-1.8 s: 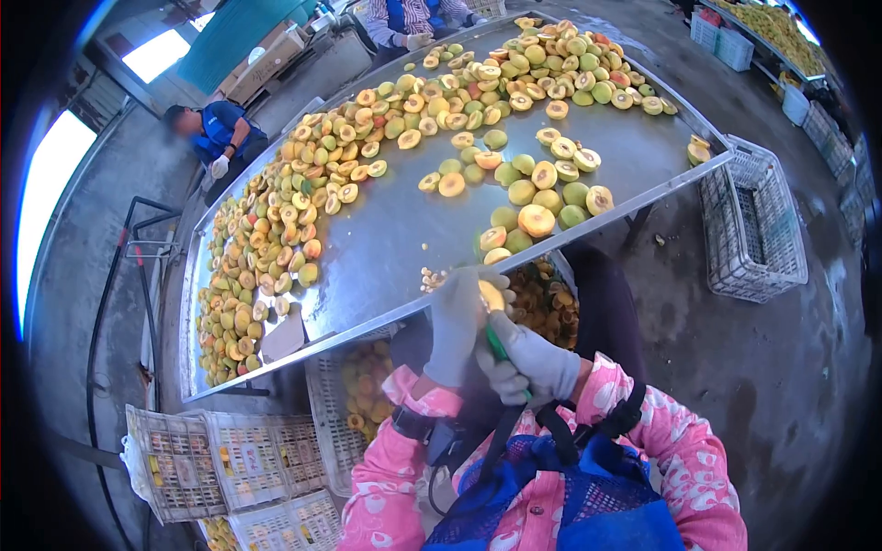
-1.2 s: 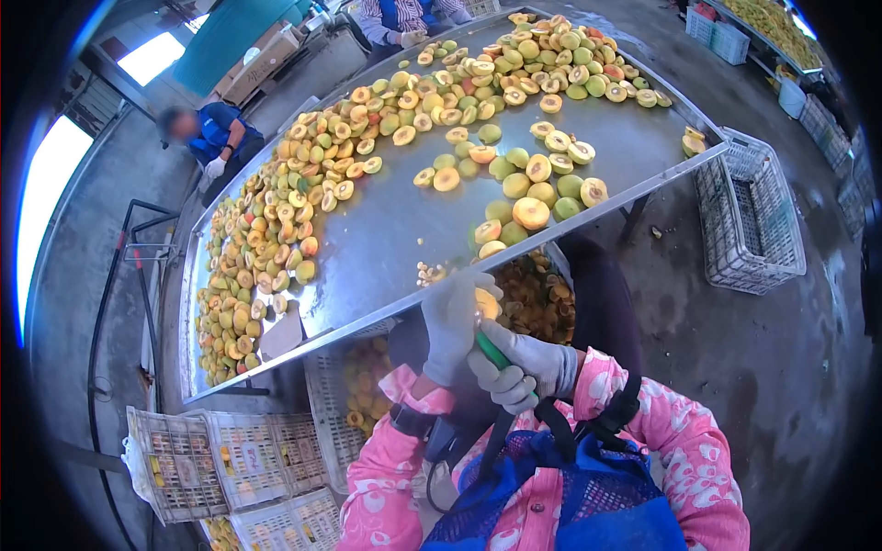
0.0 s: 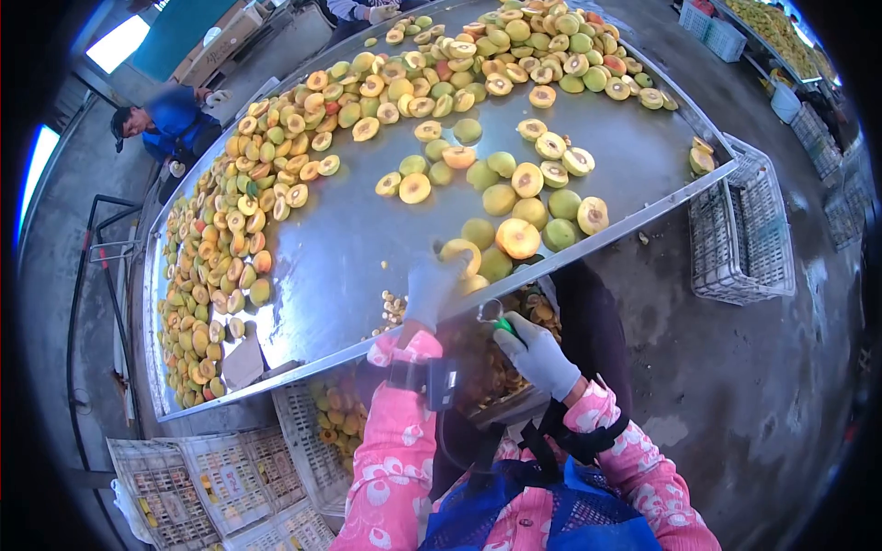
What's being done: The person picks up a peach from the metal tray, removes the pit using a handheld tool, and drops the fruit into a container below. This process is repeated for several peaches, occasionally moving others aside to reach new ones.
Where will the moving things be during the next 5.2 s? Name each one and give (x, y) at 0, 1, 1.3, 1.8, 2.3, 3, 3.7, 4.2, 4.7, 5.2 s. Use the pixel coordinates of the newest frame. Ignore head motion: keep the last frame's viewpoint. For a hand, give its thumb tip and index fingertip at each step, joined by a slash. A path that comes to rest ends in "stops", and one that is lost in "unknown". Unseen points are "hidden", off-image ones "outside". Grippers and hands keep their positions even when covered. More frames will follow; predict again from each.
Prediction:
green-handled pitting tool: (500, 322) hidden hidden (470, 403) hidden hidden (467, 424) (509, 342) (496, 348) (479, 357)
yellow peach half: (471, 285) (434, 382) (441, 383) (465, 351) (401, 361) (437, 374) (423, 381) hidden hidden hidden
orange peach half: (460, 255) (460, 255) (460, 255) (460, 255) (460, 255) (460, 255) (460, 255) (460, 255) (422, 323) (408, 389)
left hand: (463, 254)/(443, 249) (395, 366)/(435, 344) (405, 368)/(442, 352) (445, 338)/(473, 332) (364, 355)/(395, 340) (408, 368)/(435, 348) (388, 366)/(419, 364) (451, 280)/(428, 275) (409, 312)/(421, 297) (373, 364)/(408, 345)
right hand: (498, 333)/(499, 325) (447, 402)/(448, 407) (446, 404)/(443, 425) (471, 371)/(472, 426) (419, 381)/(421, 402) (448, 396)/(444, 403) (466, 397)/(475, 445) (507, 349)/(503, 353) (450, 363)/(450, 367) (434, 399)/(436, 402)

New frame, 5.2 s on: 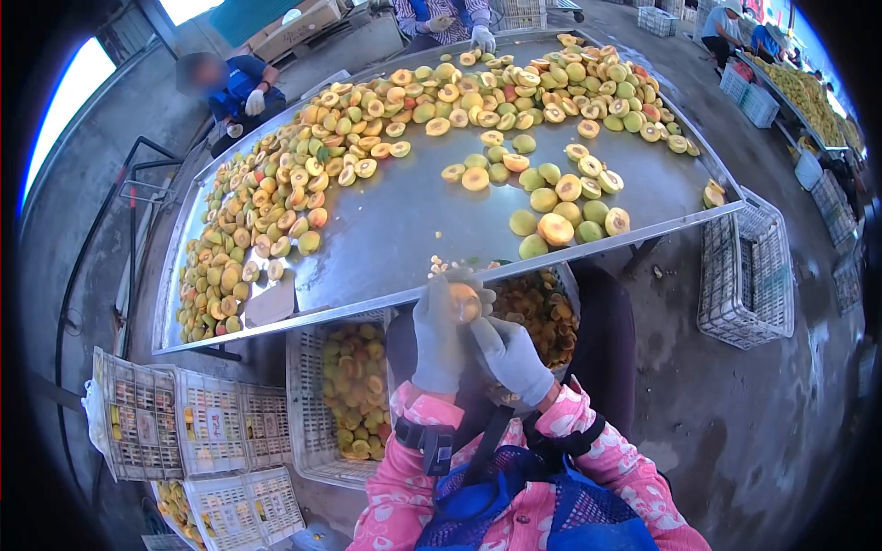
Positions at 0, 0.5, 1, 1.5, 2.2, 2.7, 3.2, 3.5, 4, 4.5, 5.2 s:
green-handled pitting tool: (516, 305) (502, 296) (505, 325) (507, 334) (510, 348) (499, 338) (519, 322) (527, 289) (521, 310) (512, 339) (561, 296)
orange peach half: (463, 302) (471, 304) (469, 304) (489, 302) (506, 300) (434, 316) hidden hidden hidden hidden hidden
yellow-orange peach half: (474, 179) (474, 179) (474, 179) (474, 179) (474, 179) (474, 179) (474, 179) (502, 208) (505, 270) (468, 309) hidden
green-skinned peach half: (452, 172) (452, 172) (452, 172) (452, 172) (452, 172) (452, 172) (452, 172) (483, 189) (512, 201) (512, 201) (502, 207)
left hand: (439, 275)/(466, 272) (463, 295)/(464, 273) (439, 280)/(471, 271) (459, 275)/(495, 271) (478, 269)/(514, 285) (430, 300)/(436, 300) (469, 181)/(455, 163) (499, 211)/(487, 192) (484, 248)/(507, 254) (444, 294)/(462, 298) (502, 218)/(502, 203)
right hand: (475, 328)/(474, 337) (481, 307)/(494, 296) (495, 329)/(500, 334) (492, 325)/(482, 348) (510, 317)/(503, 362) (498, 319)/(495, 359) (516, 328)/(522, 326) (523, 296)/(526, 293) (512, 300)/(505, 309) (525, 317)/(517, 365) (566, 283)/(550, 314)

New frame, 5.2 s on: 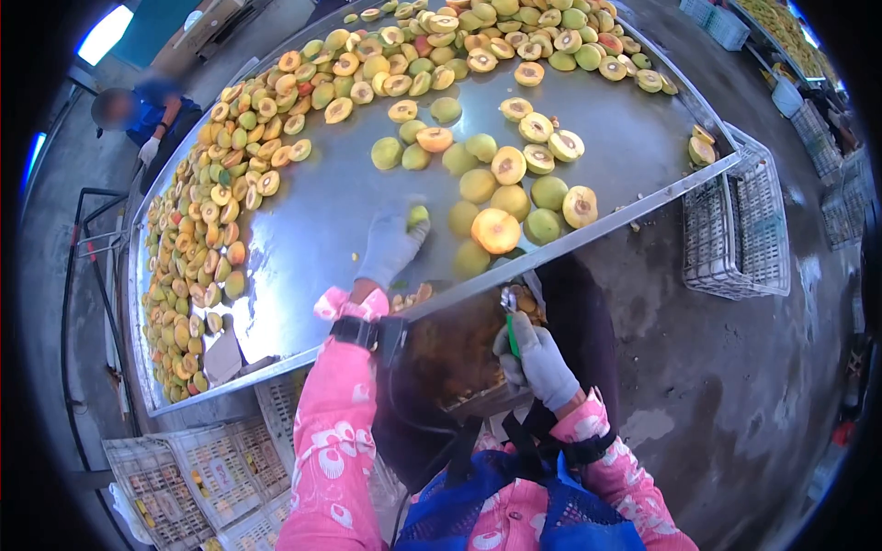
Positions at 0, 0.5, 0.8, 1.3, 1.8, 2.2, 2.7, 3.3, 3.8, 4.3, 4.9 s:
green-handled pitting tool: (511, 328) hidden hidden hidden (435, 443) (438, 425) (474, 351) (443, 343) hidden hidden (436, 442)
green-skinned peach half: (418, 218) (401, 387) (392, 427) (375, 450) (416, 437) (407, 399) hidden hidden hidden hidden hidden
green-skinned peach half: (464, 218) (464, 218) (464, 218) (464, 218) (464, 218) (464, 218) (464, 218) (396, 292) (400, 388) (405, 405) (426, 393)
left hand: (427, 223)/(423, 202) (353, 346)/(412, 324) (343, 365)/(413, 355) (349, 407)/(362, 366) (400, 377)/(433, 385) (385, 353)/(417, 357) (421, 260)/(424, 234) (370, 284)/(402, 270) (363, 374)/(409, 356) (370, 389)/(414, 361) (401, 371)/(433, 367)
right hand: (515, 312)/(500, 350) (426, 394)/(431, 393) (420, 410)/(432, 405) (408, 424)/(421, 455) (437, 412)/(439, 469) (445, 395)/(445, 452) (473, 340)/(468, 374) (449, 354)/(449, 371) (425, 405)/(426, 418) (420, 416)/(430, 448) (434, 408)/(438, 464)

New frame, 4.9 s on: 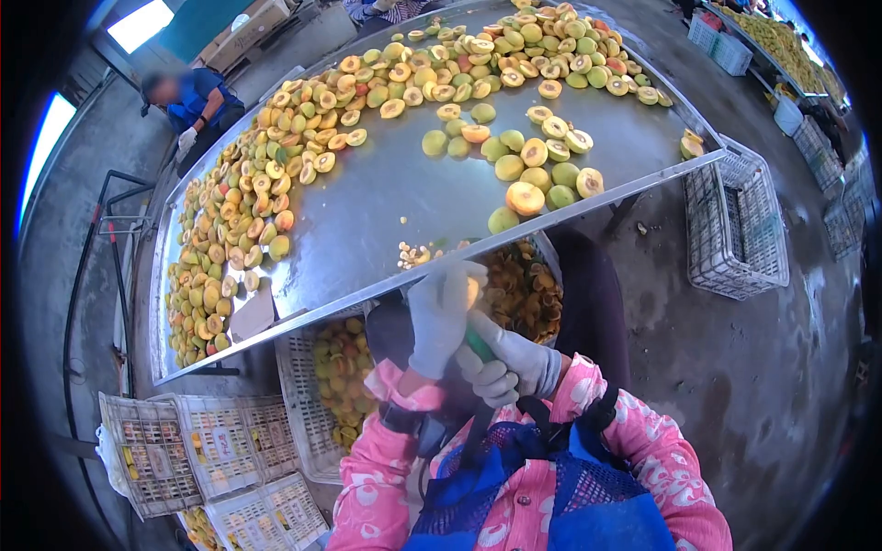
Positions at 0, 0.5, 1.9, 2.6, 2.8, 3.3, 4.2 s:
green-handled pitting tool: (475, 342) (482, 322) hidden hidden hidden (472, 350) (470, 347)
large orange peach half: (525, 198) (525, 198) (457, 281) (454, 294) (452, 290) (462, 301) (445, 289)
left hand: (455, 262)/(477, 274) (351, 315)/(344, 314) (438, 263)/(443, 258) (442, 267)/(455, 258) (444, 269)/(452, 261) (441, 260)/(466, 266) (460, 270)/(452, 267)
right hand: (476, 308)/(476, 365) (480, 300)/(481, 349) (472, 302)/(463, 327) (466, 312)/(458, 344) (468, 311)/(462, 352) (474, 310)/(470, 367) (470, 310)/(468, 363)

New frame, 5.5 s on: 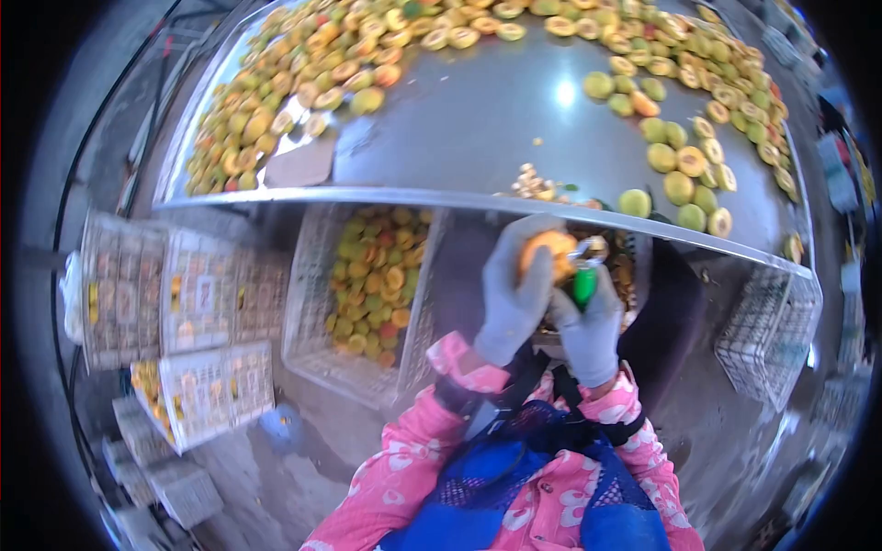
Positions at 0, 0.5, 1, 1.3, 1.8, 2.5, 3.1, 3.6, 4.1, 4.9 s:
green-handled pitting tool: (584, 280) (556, 286) (630, 278) (607, 312) (604, 304) (600, 294) (653, 285) (637, 286) (615, 262) (595, 280)
large orange peach half: (547, 255) (513, 287) (397, 319) hidden hidden hidden hidden hidden hidden hidden
red-blushed peach half: (644, 103) (644, 103) (644, 103) (644, 103) (644, 103) (644, 103) (631, 147) (625, 147) (628, 236) (610, 248)
peach half with pit: (622, 66) (622, 66) (622, 66) (622, 66) (622, 66) (622, 66) (629, 117) (632, 171) (641, 176) (641, 176)
left hand: (544, 247)/(549, 224) (492, 268)/(510, 254) (398, 331)/(393, 321) (409, 346)/(406, 338) (385, 313)/(386, 302) (615, 94)/(607, 70) (623, 119)/(615, 93) (620, 154)/(606, 133) (608, 202)/(622, 206) (595, 210)/(605, 203)
right hand: (554, 287)/(570, 271) (527, 295)/(526, 287) (611, 283)/(616, 269) (591, 316)/(598, 308) (563, 307)/(564, 312) (603, 305)/(600, 303) (656, 292)/(641, 292) (636, 296)/(624, 294) (617, 272)/(599, 280) (592, 296)/(580, 302)

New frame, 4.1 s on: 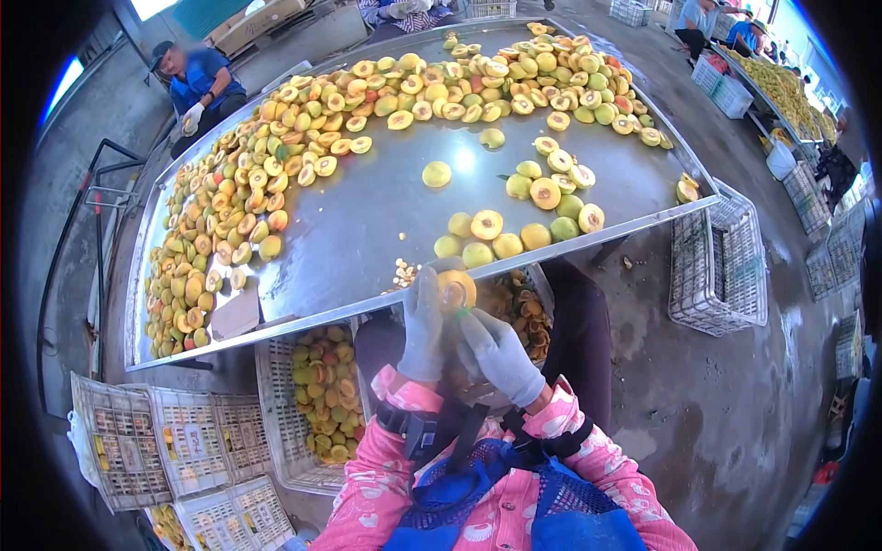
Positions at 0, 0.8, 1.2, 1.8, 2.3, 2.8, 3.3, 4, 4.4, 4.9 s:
green-handled pitting tool: (462, 313) (457, 332) hidden hidden hidden (444, 375) (457, 369) (463, 364) (462, 340) (430, 330)
red-blushed peach half: (455, 291) (442, 306) (434, 321) (423, 331) (427, 335) (431, 339) (456, 327) (466, 331) (415, 330) hidden
left hand: (435, 271)/(456, 266) (424, 283)/(439, 271) (410, 292)/(435, 284) (401, 308)/(415, 293) (422, 291)/(439, 299) (428, 287)/(452, 309) (447, 294)/(467, 311) (458, 296)/(480, 319) (389, 300)/(419, 303) (404, 333)/(418, 330)
right hand: (466, 319)/(455, 331) (459, 345)/(455, 353) (449, 357)/(447, 348) (432, 360)/(433, 355) (435, 344)/(427, 378) (449, 344)/(437, 387) (463, 335)/(455, 389) (468, 336)/(470, 387) (453, 346)/(453, 362) (418, 341)/(428, 338)

